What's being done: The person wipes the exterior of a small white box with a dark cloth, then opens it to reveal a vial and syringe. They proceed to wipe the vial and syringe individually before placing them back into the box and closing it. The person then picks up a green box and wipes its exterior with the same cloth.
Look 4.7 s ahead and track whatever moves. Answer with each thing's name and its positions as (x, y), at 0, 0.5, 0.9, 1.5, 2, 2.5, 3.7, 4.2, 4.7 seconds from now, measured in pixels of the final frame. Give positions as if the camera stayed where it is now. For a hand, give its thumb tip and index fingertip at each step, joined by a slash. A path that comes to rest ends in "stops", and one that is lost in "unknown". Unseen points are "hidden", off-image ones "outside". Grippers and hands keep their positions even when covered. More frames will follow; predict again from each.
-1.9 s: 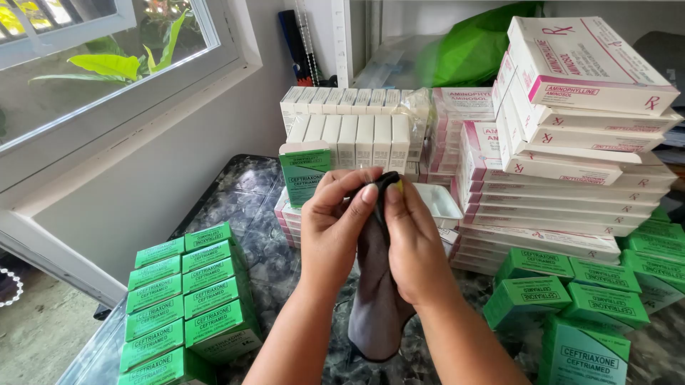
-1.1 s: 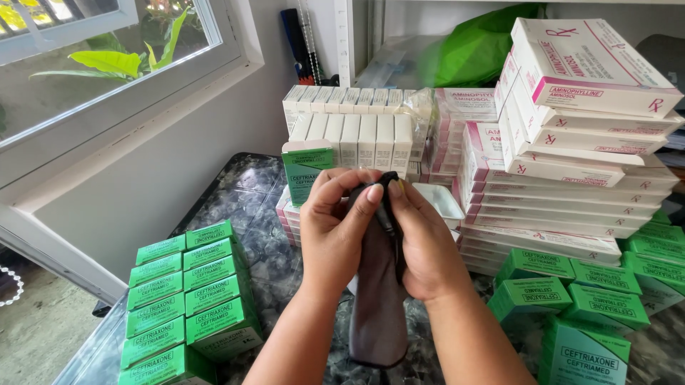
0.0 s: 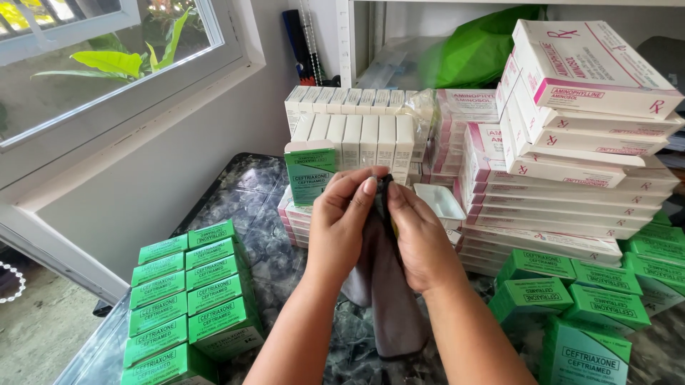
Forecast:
grey and yellow cloth: (385, 276) (377, 267) (373, 289) (378, 272) (374, 269) (377, 268) (375, 269) (365, 272) (379, 277)
glass ampoule with teal label: (368, 182) (380, 180) (387, 210) hidden hidden hidden (386, 208) (347, 178) (360, 181)
left hand: (373, 182)/(383, 172) (382, 188)/(388, 174) (381, 190)/(380, 177) (374, 184)/(379, 170) (375, 184)/(382, 170) (380, 187)/(387, 173) (375, 188)/(379, 178) (354, 181)/(349, 171) (366, 189)/(359, 175)
right hand: (396, 189)/(375, 181) (400, 189)/(373, 197) (403, 184)/(382, 179) (387, 198)/(375, 200) (390, 190)/(372, 191) (401, 187)/(376, 175) (404, 185)/(383, 185) (366, 208)/(356, 206) (372, 211)/(366, 197)

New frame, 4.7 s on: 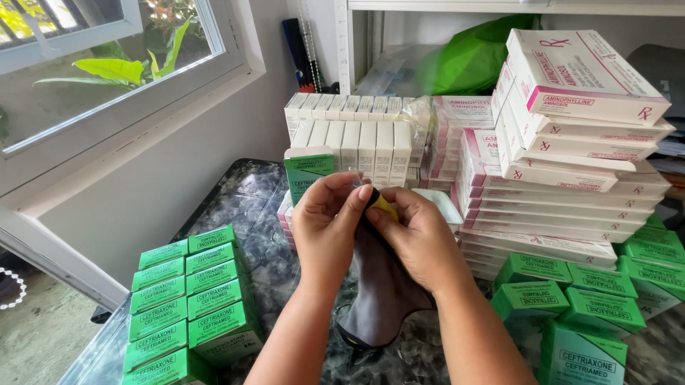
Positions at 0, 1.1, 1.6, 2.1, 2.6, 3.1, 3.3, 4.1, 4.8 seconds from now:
grey and yellow cloth: (378, 278) (383, 257) (396, 251) (408, 256) (405, 248) (409, 258) (413, 261) (399, 261) (377, 240)
glass ampoule with teal label: (359, 184) hidden (376, 204) (383, 204) (389, 201) (394, 211) (404, 211) (386, 207) (371, 184)
left hand: (364, 191)/(358, 177) (386, 198)/(386, 169) (391, 214)/(388, 186) (391, 212)/(390, 199) (382, 201)/(390, 194) (390, 207)/(396, 203) (403, 215)/(404, 207) (376, 193)/(386, 202) (368, 192)/(371, 172)
right hand: (370, 213)/(365, 200) (396, 189)/(396, 179) (425, 178)/(412, 186) (411, 193)/(404, 186) (416, 188)/(402, 182) (414, 185)/(413, 196) (425, 178)/(420, 202) (409, 196)/(401, 193) (385, 196)/(386, 182)

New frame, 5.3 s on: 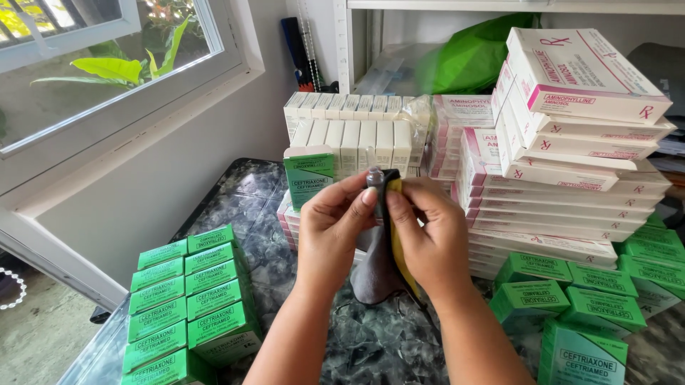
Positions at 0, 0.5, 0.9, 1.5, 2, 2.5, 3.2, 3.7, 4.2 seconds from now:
grey and yellow cloth: (383, 251) (389, 259) (401, 277) (370, 257) (391, 265) (393, 251) (411, 300) (397, 280) (365, 303)
glass ampoule with teal label: (376, 188) (380, 188) (392, 209) (367, 182) (419, 168) (414, 170) (410, 188) (416, 197) (411, 200)
left hand: (370, 195)/(374, 173) (378, 196)/(379, 176) (383, 203)/(391, 186) (372, 192)/(364, 177) (407, 210)/(365, 163) (402, 207)/(391, 202) (416, 217)/(408, 196) (402, 206)/(398, 194) (402, 209)/(388, 201)
right hand: (389, 195)/(389, 191) (393, 201)/(388, 195) (416, 196)/(402, 192) (372, 215)/(375, 171) (423, 188)/(410, 188) (413, 184)/(406, 163) (423, 181)/(408, 187) (424, 185)/(398, 182) (416, 191)/(393, 190)

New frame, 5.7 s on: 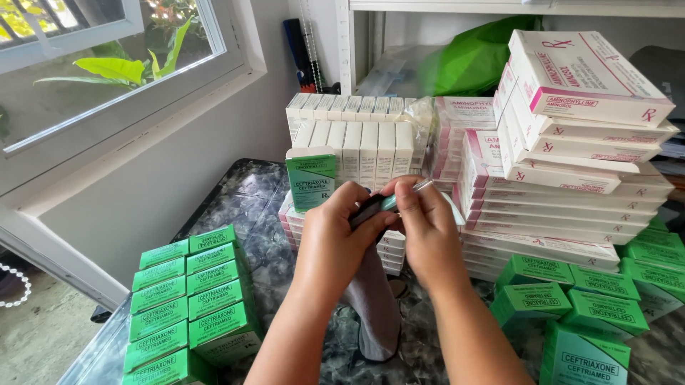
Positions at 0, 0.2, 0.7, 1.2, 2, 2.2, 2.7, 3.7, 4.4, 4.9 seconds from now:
grey and yellow cloth: (372, 287) (369, 287) (346, 278) (351, 275) (347, 272) (347, 273) (351, 272) (371, 269) (372, 280) (368, 280)
glass ampoule with teal label: (390, 201) (394, 198) (405, 201) (381, 203) (371, 196) (371, 196) (371, 197) hidden hidden hidden
small white plastic tray: (455, 209) (455, 209) (455, 209) (455, 209) (455, 209) (455, 209) (434, 196) (387, 167) (384, 165) (347, 166)
left hand: (392, 218)/(366, 210) (389, 214)/(363, 208) (360, 195)/(331, 197) (362, 196)/(337, 196) (359, 196)/(338, 196) (360, 194)/(337, 196) (358, 193)/(343, 194) (367, 200)/(368, 193) (382, 211)/(373, 196) (354, 203)/(329, 143)
right hand: (405, 188)/(390, 195) (408, 185)/(388, 190) (412, 177)/(403, 187) (386, 195)/(398, 174) (375, 184)/(378, 161) (375, 185)/(376, 159) (396, 191)/(400, 175) (387, 224)/(383, 215) (382, 222)/(394, 211) (369, 239)/(383, 237)

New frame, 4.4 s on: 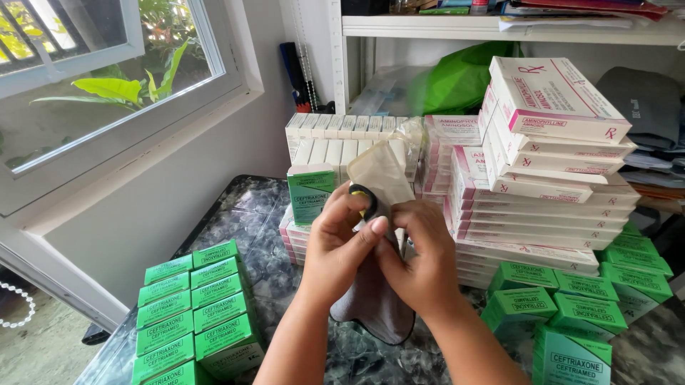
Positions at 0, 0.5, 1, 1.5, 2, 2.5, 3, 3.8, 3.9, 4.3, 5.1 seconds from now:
grey and yellow cloth: (372, 289) (369, 288) (388, 283) (407, 236) (375, 285) (373, 278) (387, 295) (432, 240) (420, 252) (394, 297) (379, 293)
small white plastic tray: (380, 180) (346, 181) (378, 190) (371, 215) (361, 221) (351, 218) (359, 218) (366, 219) (366, 220) (363, 221) (369, 219)
left hand: (380, 223)/(371, 209) (353, 216)/(329, 161) (361, 212)/(366, 185) (335, 196)/(364, 187) (344, 202)/(364, 193) (321, 202)/(344, 190) (330, 205)/(351, 195) (334, 197)/(361, 182) (336, 197)/(360, 175) (344, 206)/(360, 181) (345, 203)/(374, 188)
right hand: (380, 234)/(391, 223) (368, 250)/(381, 247) (397, 226)/(390, 225) (424, 212)/(429, 200) (383, 246)/(371, 221) (381, 256)/(360, 224) (384, 268)/(363, 249) (449, 202)/(456, 207) (425, 212)/(435, 206) (373, 251)/(365, 219) (366, 244)/(364, 219)

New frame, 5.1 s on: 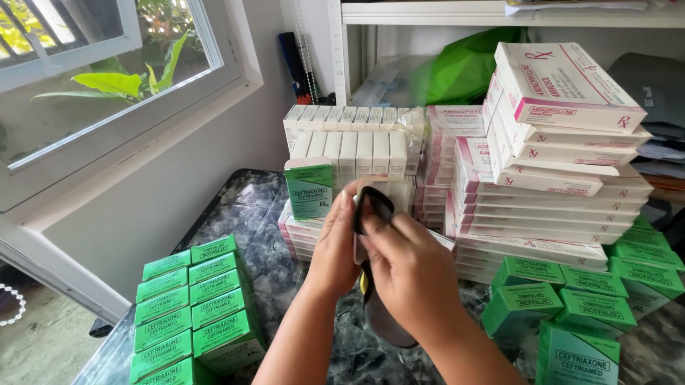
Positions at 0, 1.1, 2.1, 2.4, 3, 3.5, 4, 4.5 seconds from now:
grey and yellow cloth: (379, 289) (373, 326) (375, 295) (374, 306) (363, 314) (392, 291) (388, 307) (388, 318)
small white plastic tray: (369, 214) (357, 216) (370, 216) (369, 218) (354, 218) (362, 222) (361, 221) (358, 218)
left hand: (345, 197)/(375, 182) (321, 192)/(354, 177) (341, 195)/(373, 181) (336, 195)/(371, 183) (323, 195)/(353, 181) (333, 194)/(362, 178) (332, 195)/(361, 183) (326, 193)/(355, 178)
right hand: (366, 239)/(364, 214) (359, 278)/(346, 258) (376, 246)/(360, 203) (370, 259)/(352, 209) (357, 279)/(332, 252) (396, 234)/(383, 200) (371, 257)/(367, 219) (371, 272)/(357, 245)

